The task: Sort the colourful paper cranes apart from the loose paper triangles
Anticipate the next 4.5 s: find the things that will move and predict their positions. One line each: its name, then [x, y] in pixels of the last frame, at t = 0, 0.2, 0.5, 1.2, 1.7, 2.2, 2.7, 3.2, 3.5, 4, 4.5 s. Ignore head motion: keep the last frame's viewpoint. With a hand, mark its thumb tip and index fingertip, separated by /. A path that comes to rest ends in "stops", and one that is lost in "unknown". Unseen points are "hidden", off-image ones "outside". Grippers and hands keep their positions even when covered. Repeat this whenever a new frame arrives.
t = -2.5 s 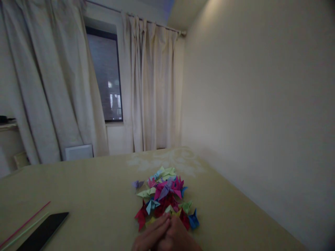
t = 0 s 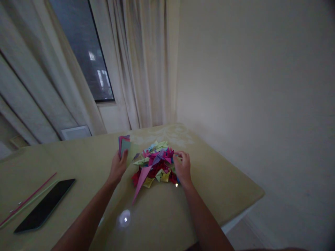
pile of colourful paper cranes: [156, 164] [156, 164] [156, 164] [156, 164] [156, 164] [156, 164] [155, 163] [138, 167] [134, 168] [141, 167] [138, 169]
stack of paper triangles: [124, 144] [131, 141] [154, 142] [151, 127] [150, 132] [147, 150] hidden hidden hidden hidden hidden
left hand: [128, 149]/[128, 154] [132, 143]/[133, 149] [153, 142]/[152, 145] [151, 128]/[151, 135] [147, 135]/[148, 140] [142, 148]/[143, 150] [148, 193]/[149, 172] [148, 192]/[148, 170] [146, 182]/[149, 168] [129, 165]/[128, 160] [134, 196]/[130, 173]
right hand: [174, 155]/[174, 154] [175, 155]/[174, 153] [176, 154]/[176, 153] [177, 155]/[177, 154] [176, 155]/[176, 154] [177, 155]/[177, 154] [158, 154]/[163, 145] [134, 151]/[133, 149] [152, 175]/[153, 155] [145, 179]/[142, 161] [144, 160]/[140, 151]

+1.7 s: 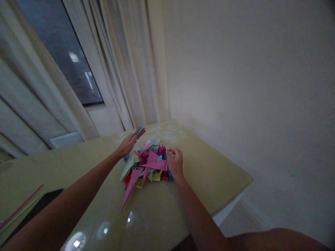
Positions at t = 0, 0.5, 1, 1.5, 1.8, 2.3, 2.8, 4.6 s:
pile of colourful paper cranes: [149, 164] [149, 164] [147, 162] [130, 169] [124, 170] [133, 168] [130, 170] [127, 172]
stack of paper triangles: [139, 132] [138, 151] hidden hidden hidden hidden hidden hidden
left hand: [136, 135]/[138, 140] [132, 150]/[134, 151] [142, 193]/[141, 172] [142, 192]/[139, 171] [139, 183]/[141, 168] [120, 167]/[120, 163] [128, 198]/[122, 175] [125, 184]/[111, 169]
right hand: [168, 152]/[168, 151] [168, 152]/[169, 151] [150, 153]/[155, 143] [124, 153]/[124, 151] [143, 176]/[144, 155] [138, 180]/[135, 162] [136, 161]/[132, 152] [124, 146]/[128, 142]

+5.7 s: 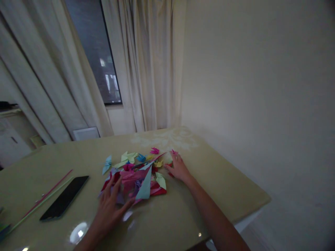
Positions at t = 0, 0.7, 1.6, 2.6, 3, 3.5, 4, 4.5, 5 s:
pile of colourful paper cranes: [137, 176] [132, 172] [133, 172] [145, 165] [142, 165] [143, 168] [143, 169] [145, 171] [142, 169]
left hand: [128, 197]/[120, 177] [151, 186]/[154, 171] [124, 168]/[116, 165] [138, 176]/[138, 165] [138, 178]/[134, 162] [139, 175]/[135, 163] unknown
right hand: [166, 166]/[172, 153] [139, 156]/[139, 160] [138, 212]/[136, 181] [161, 167]/[159, 161] [157, 156]/[160, 149] [143, 175]/[146, 158] [156, 160]/[154, 159] [163, 156]/[166, 153] [142, 194]/[144, 165]

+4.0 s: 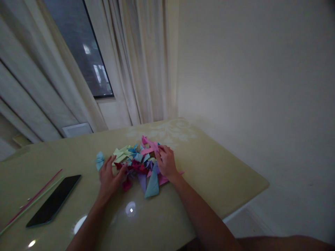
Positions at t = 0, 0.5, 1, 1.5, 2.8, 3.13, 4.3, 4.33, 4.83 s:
pile of colourful paper cranes: [140, 165] [143, 166] [140, 164] [146, 162] [147, 160] [148, 161] [148, 159] [148, 160] [147, 156]
right hand: [154, 153]/[152, 152] [161, 149]/[164, 146] [141, 189]/[142, 159] [147, 172]/[150, 151] [151, 158]/[156, 148] [161, 148]/[168, 142] [161, 150]/[164, 143] [161, 150]/[164, 143] [151, 170]/[154, 150]

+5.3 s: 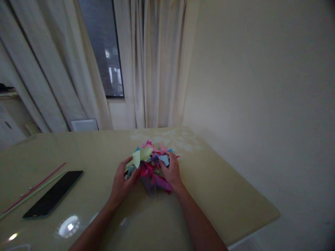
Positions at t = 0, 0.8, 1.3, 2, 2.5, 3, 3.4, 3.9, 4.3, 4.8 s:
pile of colourful paper cranes: [150, 165] [142, 171] [141, 173] [138, 183] [136, 188] [139, 186] [130, 178] [132, 166] [131, 166] [133, 170]
right hand: [160, 161]/[162, 153] [133, 166]/[132, 157] [142, 150]/[143, 144] [123, 156]/[123, 158] [148, 149]/[147, 145] [166, 223]/[169, 179] [147, 197]/[146, 163] [144, 179]/[141, 165] [141, 165]/[139, 155] [159, 163]/[166, 148]

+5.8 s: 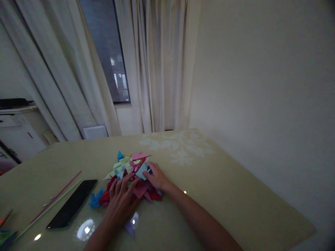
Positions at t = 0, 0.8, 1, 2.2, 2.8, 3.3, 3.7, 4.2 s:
small lilac paper crane: hidden [165, 180] [168, 182] [183, 161] stops
pink paper triangle: hidden hidden hidden [158, 195] [184, 183] [177, 183] [167, 177] [188, 200]
left hand: [136, 193]/[139, 180] [158, 187]/[164, 179] [160, 191]/[167, 185] [163, 191]/[162, 192] [181, 187]/[177, 188] [178, 186]/[175, 187] [177, 184]/[177, 185] [181, 214]/[185, 194]
right hand: [143, 173]/[144, 163] [171, 177]/[170, 172] [168, 183]/[167, 180] [193, 165]/[185, 166] [190, 168]/[189, 171] [184, 174]/[186, 175] [180, 190]/[177, 182] [184, 181]/[184, 179]

